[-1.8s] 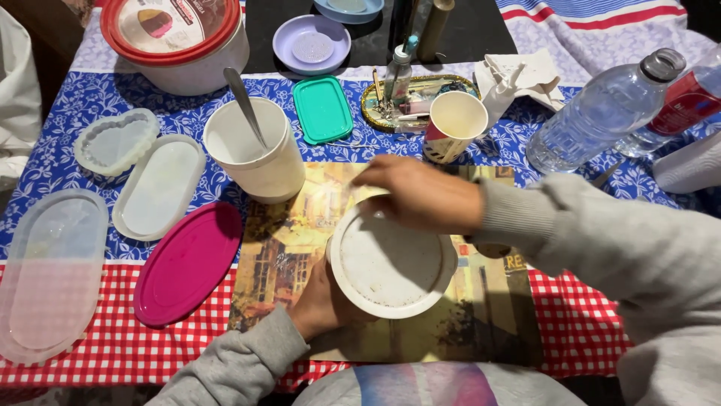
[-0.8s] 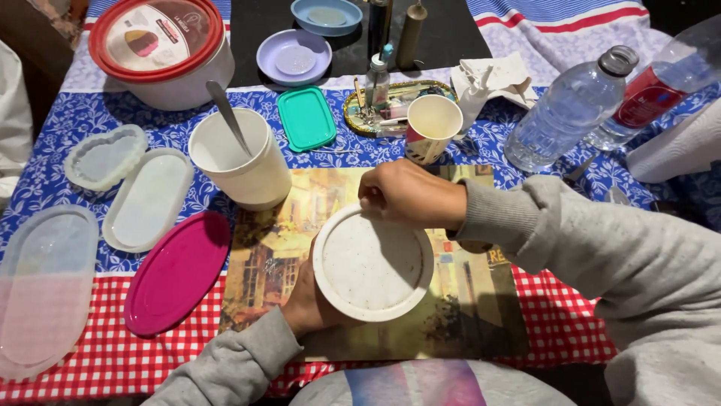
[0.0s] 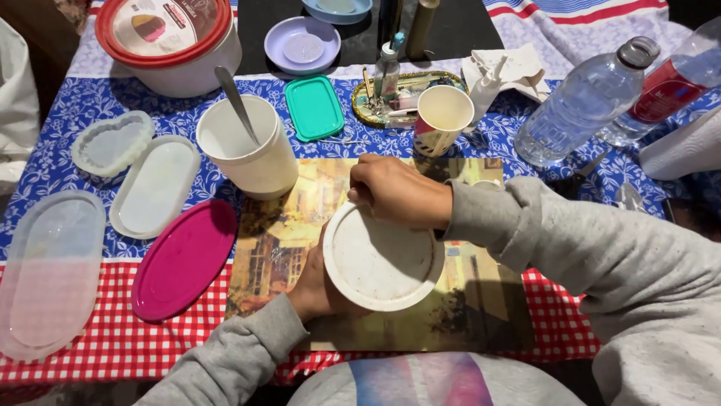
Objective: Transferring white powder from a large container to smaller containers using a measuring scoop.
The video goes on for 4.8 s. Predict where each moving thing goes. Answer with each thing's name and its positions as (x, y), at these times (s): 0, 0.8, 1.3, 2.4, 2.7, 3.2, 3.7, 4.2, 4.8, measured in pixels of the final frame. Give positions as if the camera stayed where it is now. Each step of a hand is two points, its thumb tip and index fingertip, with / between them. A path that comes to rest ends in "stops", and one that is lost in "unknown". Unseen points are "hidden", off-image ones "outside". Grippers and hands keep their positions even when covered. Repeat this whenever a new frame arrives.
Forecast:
round white plastic lid: (383, 253) (385, 235) (382, 236) (383, 241) (382, 243) (384, 238) (388, 243) stops
translucent tub of grey powder: (381, 271) (383, 255) (380, 255) (380, 260) (381, 261) (382, 258) (385, 261) stops
left hand: (376, 303)/(350, 213) (380, 293)/(351, 204) (385, 292)/(345, 203) (383, 292)/(346, 204) (383, 291)/(346, 204) (383, 288)/(346, 203) (384, 291)/(353, 206) (383, 292)/(357, 207) (380, 299)/(358, 210)
right hand: (353, 196)/(367, 193) (401, 191)/(398, 185) (377, 185)/(376, 179) (357, 194)/(351, 190) (358, 192)/(354, 187) (361, 192)/(355, 183) (367, 192)/(378, 179) (370, 194)/(386, 185) (372, 194)/(385, 184)

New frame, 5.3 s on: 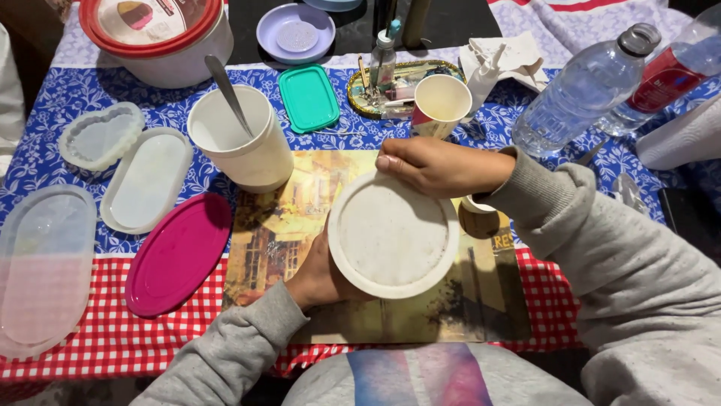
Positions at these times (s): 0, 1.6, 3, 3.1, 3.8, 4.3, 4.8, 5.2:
round white plastic lid: (393, 235) hidden (502, 271) stops
white mixing container with metal spoon: (240, 138) (240, 138) (239, 142) (243, 142) (242, 283) (260, 298) (274, 295) (268, 293)
small white measuring cup: (480, 208) (480, 208) (479, 211) (478, 216) (372, 206) (374, 246) (378, 253) (366, 231)
left hand: (383, 294)/(370, 206) (329, 287)/(308, 234) (271, 157)/(170, 114) (274, 158)/(177, 114) (303, 320)/(153, 257) (308, 341)/(182, 263) (318, 339)/(202, 251) (313, 336)/(197, 250)
right hand: (379, 167)/(389, 175) outside (498, 206)/(495, 202) (494, 213)/(495, 210) (407, 238)/(386, 206) (406, 271)/(401, 257) (393, 245)/(405, 239) (391, 242)/(392, 225)

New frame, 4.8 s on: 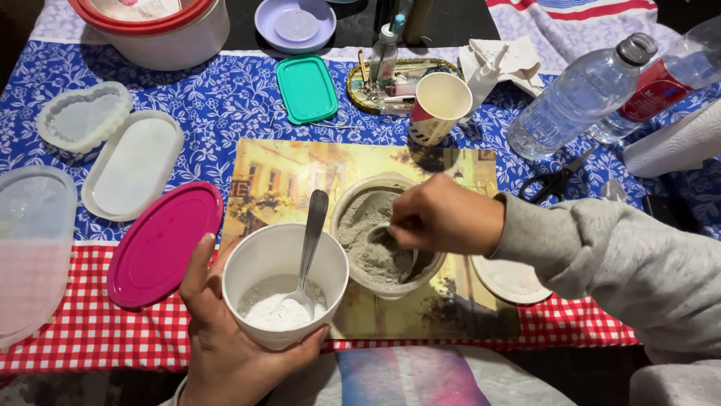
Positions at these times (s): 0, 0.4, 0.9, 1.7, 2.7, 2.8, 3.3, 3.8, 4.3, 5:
white mixing container with metal spoon: (284, 283) (278, 281) (279, 281) (288, 287) (290, 286) (290, 286) (288, 285) (278, 281) (298, 284) (297, 296)
small white measuring cup: (394, 242) (383, 220) (382, 224) (377, 235) (380, 241) (382, 239) (385, 238) (427, 208) (425, 197) (286, 277)
left hand: (323, 329)/(207, 236) (317, 326)/(202, 234) (318, 327)/(204, 234) (325, 333)/(219, 242) (327, 332)/(224, 238) (328, 331)/(225, 239) (324, 330)/(224, 237) (316, 326)/(202, 233) (334, 334)/(223, 221) (349, 341)/(227, 232)
right hand: (397, 236)/(409, 231) (396, 233)/(397, 217) (395, 255)/(389, 229) (392, 265)/(386, 231) (397, 266)/(393, 238) (396, 261)/(392, 235) (401, 229)/(397, 216) (453, 175)/(434, 191) (456, 160)/(434, 181) (325, 314)/(294, 257)

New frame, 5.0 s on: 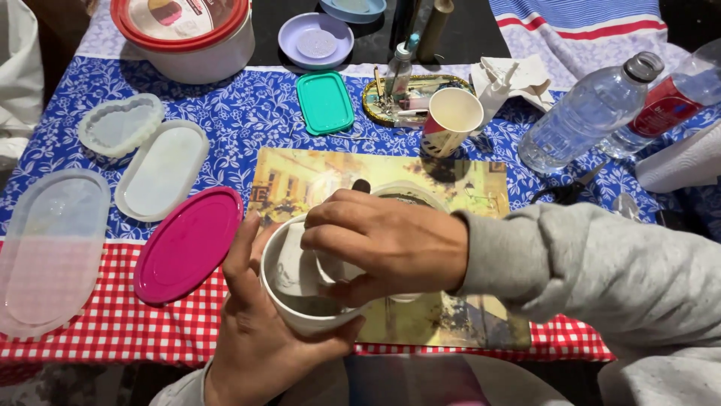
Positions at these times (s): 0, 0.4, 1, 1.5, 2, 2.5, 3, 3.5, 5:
white mixing container with metal spoon: (314, 276) (311, 279) (315, 275) (298, 268) (267, 261) (273, 266) (276, 266) (279, 266) (283, 268)
small white measuring cup: (304, 259) (304, 265) (307, 257) (383, 214) (401, 212) (394, 249) (390, 252) (391, 251) (386, 261)
left hand: (358, 328)/(253, 218) (353, 327)/(246, 225) (354, 329)/(249, 220) (333, 318)/(226, 215) (304, 307)/(185, 222) (309, 310)/(197, 224) (312, 311)/(202, 224) (315, 311)/(206, 224) (318, 312)/(212, 223)
right hand: (336, 299)/(311, 244) (343, 288)/(329, 251) (343, 282)/(326, 241) (431, 197)/(427, 165) (414, 238)/(411, 204) (406, 269)/(409, 237) (393, 264)/(399, 236) (394, 262)/(401, 237) (401, 289)/(404, 257)

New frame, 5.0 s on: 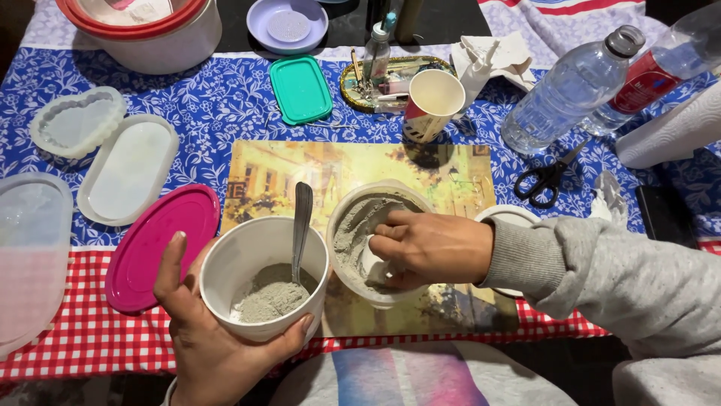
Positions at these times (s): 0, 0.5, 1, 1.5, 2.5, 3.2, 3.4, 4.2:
white mixing container with metal spoon: (265, 277) (267, 280) (263, 280) (262, 280) (286, 277) (280, 293) (285, 293) (283, 278)
small white measuring cup: (376, 259) (379, 257) (376, 252) (384, 246) (347, 229) (264, 293) (275, 254) (381, 222)
left hand: (306, 320)/(182, 235) (309, 322)/(186, 235) (304, 323)/(180, 237) (302, 322)/(180, 239) (333, 318)/(201, 228) (342, 332)/(197, 254) (339, 334)/(197, 249) (328, 318)/(205, 240)
right hand: (393, 287)/(394, 254) (391, 271)/(393, 241) (387, 265)/(394, 238) (395, 243)/(402, 214) (377, 193)/(394, 177) (323, 310)/(310, 284) (316, 280)/(318, 213) (374, 243)/(403, 224)

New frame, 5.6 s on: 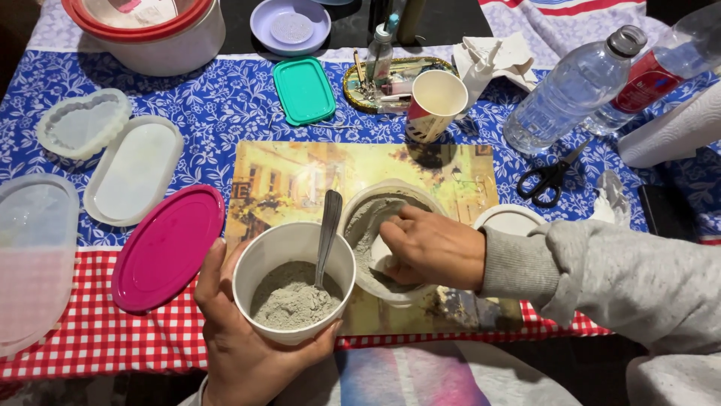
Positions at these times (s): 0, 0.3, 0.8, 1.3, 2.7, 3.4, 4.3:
white mixing container with metal spoon: (294, 282) (295, 282) (294, 280) (294, 279) (294, 285) (286, 279) (278, 278)
small white measuring cup: (382, 255) (382, 258) (380, 256) (396, 248) (279, 275) (373, 231) (387, 265)
left hand: (335, 323)/(215, 242) (337, 325)/(217, 246) (336, 323)/(217, 243) (334, 319)/(219, 237) (347, 330)/(209, 240) (337, 322)/(195, 240) (324, 320)/(188, 244)
right hand: (391, 269)/(403, 245) (386, 269)/(400, 244) (383, 266)/(394, 240) (402, 243)/(428, 219) (322, 305)/(312, 256) (420, 245)/(461, 200) (391, 274)/(410, 244)

